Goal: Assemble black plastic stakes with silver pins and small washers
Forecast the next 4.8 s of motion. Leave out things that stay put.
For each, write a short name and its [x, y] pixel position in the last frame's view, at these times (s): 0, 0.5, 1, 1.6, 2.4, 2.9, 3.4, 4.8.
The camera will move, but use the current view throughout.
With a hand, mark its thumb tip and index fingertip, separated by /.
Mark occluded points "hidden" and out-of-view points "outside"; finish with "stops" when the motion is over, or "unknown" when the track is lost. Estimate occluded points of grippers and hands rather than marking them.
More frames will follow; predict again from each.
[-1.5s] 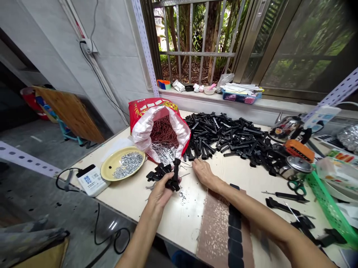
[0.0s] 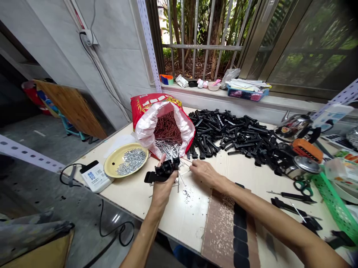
bunch of black plastic stakes: [163, 170] [177, 174] [165, 170] [175, 166] [165, 167] [177, 166] [161, 164] [186, 146]
silver metal pin: hidden hidden hidden hidden [191, 147] [182, 153] hidden hidden
left hand: [178, 170]/[169, 158] [188, 175]/[181, 159] [180, 169]/[171, 157] [186, 170]/[179, 156] [177, 167]/[168, 152] [180, 171]/[179, 155] [173, 165]/[168, 156] unknown
right hand: [196, 168]/[194, 174] [187, 160]/[186, 160] [193, 159]/[193, 162] [196, 151]/[191, 156] [197, 150]/[196, 152] [186, 156]/[184, 156] [182, 175]/[185, 178] [194, 146]/[191, 136]

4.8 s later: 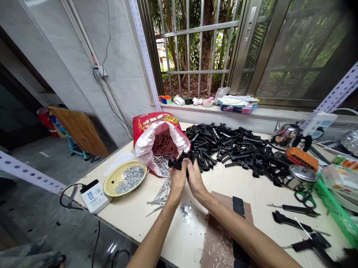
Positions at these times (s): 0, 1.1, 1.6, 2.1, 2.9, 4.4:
bunch of black plastic stakes: [181, 161] [221, 164] [237, 171] hidden hidden hidden
black plastic stake: hidden hidden hidden [252, 187] [248, 205] [263, 217]
small silver washer: hidden hidden hidden hidden [195, 194] [216, 202]
right hand: [188, 160]/[186, 151] [241, 162]/[239, 156] [268, 168]/[266, 167] [243, 185]/[235, 183] [220, 199]/[213, 194] [227, 204]/[223, 203]

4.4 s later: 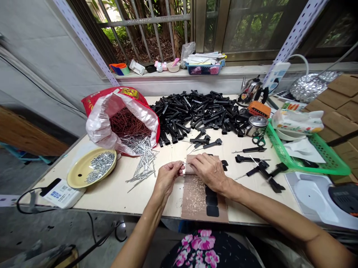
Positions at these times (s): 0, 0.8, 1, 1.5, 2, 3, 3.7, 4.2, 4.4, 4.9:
black plastic stake: [222, 165] [220, 171] [225, 173] [239, 157] [239, 157] hidden hidden hidden hidden hidden
black plastic stake: [199, 141] [199, 141] [199, 141] [199, 141] [199, 141] [201, 140] [218, 152] [220, 165] [223, 165] [224, 165]
left hand: [184, 162]/[184, 165] [185, 163]/[185, 168] [188, 163]/[190, 169] [194, 172]/[196, 165] [192, 172]/[193, 164] [176, 170]/[179, 165] [168, 168]/[169, 171] [179, 165]/[178, 166] [180, 165]/[180, 166] [183, 166]/[183, 167]
right hand: [193, 164]/[191, 164] [191, 166]/[191, 169] [198, 166]/[197, 168] [215, 166]/[214, 169] [215, 170]/[213, 174] [186, 141]/[189, 140] [193, 150]/[190, 149] [190, 166]/[186, 165] [191, 166]/[188, 166] [192, 167]/[192, 168]

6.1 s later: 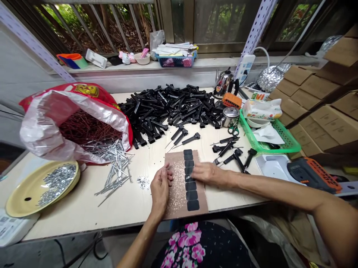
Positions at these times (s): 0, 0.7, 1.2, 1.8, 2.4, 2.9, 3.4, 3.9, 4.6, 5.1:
black plastic stake: [191, 138] [187, 140] [190, 136] [191, 159] [188, 168] [187, 167] [190, 168] [193, 171] [201, 161] [202, 167]
small silver washer: hidden hidden hidden hidden hidden [146, 171] [150, 171] [155, 170] [162, 170] [165, 169]
left hand: [166, 168]/[169, 164] [151, 170]/[154, 165] [135, 180]/[140, 177] [134, 178]/[137, 179] [144, 179]/[147, 182] [144, 173]/[145, 172] [149, 172]/[147, 172] [154, 171]/[153, 169] [163, 169]/[163, 170] [165, 168]/[166, 168]
right hand: [194, 172]/[193, 174] [184, 144]/[186, 145] [184, 140]/[180, 140] [163, 164]/[159, 162] [160, 170]/[155, 168] [158, 173]/[151, 172] [160, 171]/[155, 170] [164, 171]/[163, 170] [173, 169]/[172, 171] [173, 168]/[174, 172]

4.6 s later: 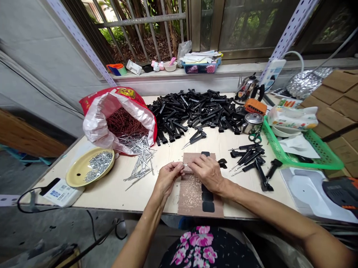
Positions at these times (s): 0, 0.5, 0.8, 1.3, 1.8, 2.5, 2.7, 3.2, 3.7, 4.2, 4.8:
black plastic stake: [220, 163] [221, 169] [222, 170] [223, 163] [223, 166] [235, 159] [235, 154] [236, 171] [237, 170] [257, 147] hidden
left hand: [184, 165]/[184, 166] [187, 164]/[186, 164] [187, 163]/[186, 163] [187, 163]/[187, 164] [189, 164]/[188, 165] [195, 164]/[196, 163] [193, 162]/[195, 163] [192, 165]/[193, 162] [192, 165]/[192, 162] [190, 165]/[192, 163] [160, 175]/[162, 173]
right hand: [193, 166]/[191, 168] [193, 166]/[193, 169] [194, 165]/[195, 169] [195, 164]/[194, 164] [195, 164]/[196, 166] [212, 159]/[211, 160] [213, 155]/[215, 157] [213, 175]/[213, 177] [213, 174]/[213, 177] [228, 160]/[231, 161] [190, 144]/[191, 145]

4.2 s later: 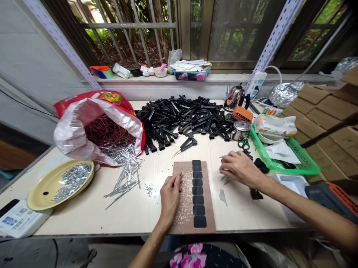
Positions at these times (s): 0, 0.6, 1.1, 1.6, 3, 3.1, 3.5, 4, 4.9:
black plastic stake: [190, 144] [192, 149] [199, 145] [204, 163] [195, 178] [195, 177] [196, 177] [194, 174] [199, 171]
small silver washer: hidden hidden hidden hidden [152, 174] [153, 173] [159, 170] [160, 167] [164, 169]
left hand: [181, 178]/[183, 174] [147, 190]/[150, 187] [147, 180]/[151, 178] [148, 174]/[147, 177] [150, 175]/[150, 170] [152, 175]/[152, 171] [159, 171]/[158, 168] [158, 168]/[160, 166] [162, 169]/[164, 169]
right hand: [220, 170]/[223, 171] [181, 153]/[182, 154] [187, 149]/[185, 150] [179, 162]/[172, 160] [165, 177]/[157, 176] [167, 175]/[159, 175] [169, 174]/[163, 172] [169, 170]/[158, 167] [170, 171]/[168, 170]

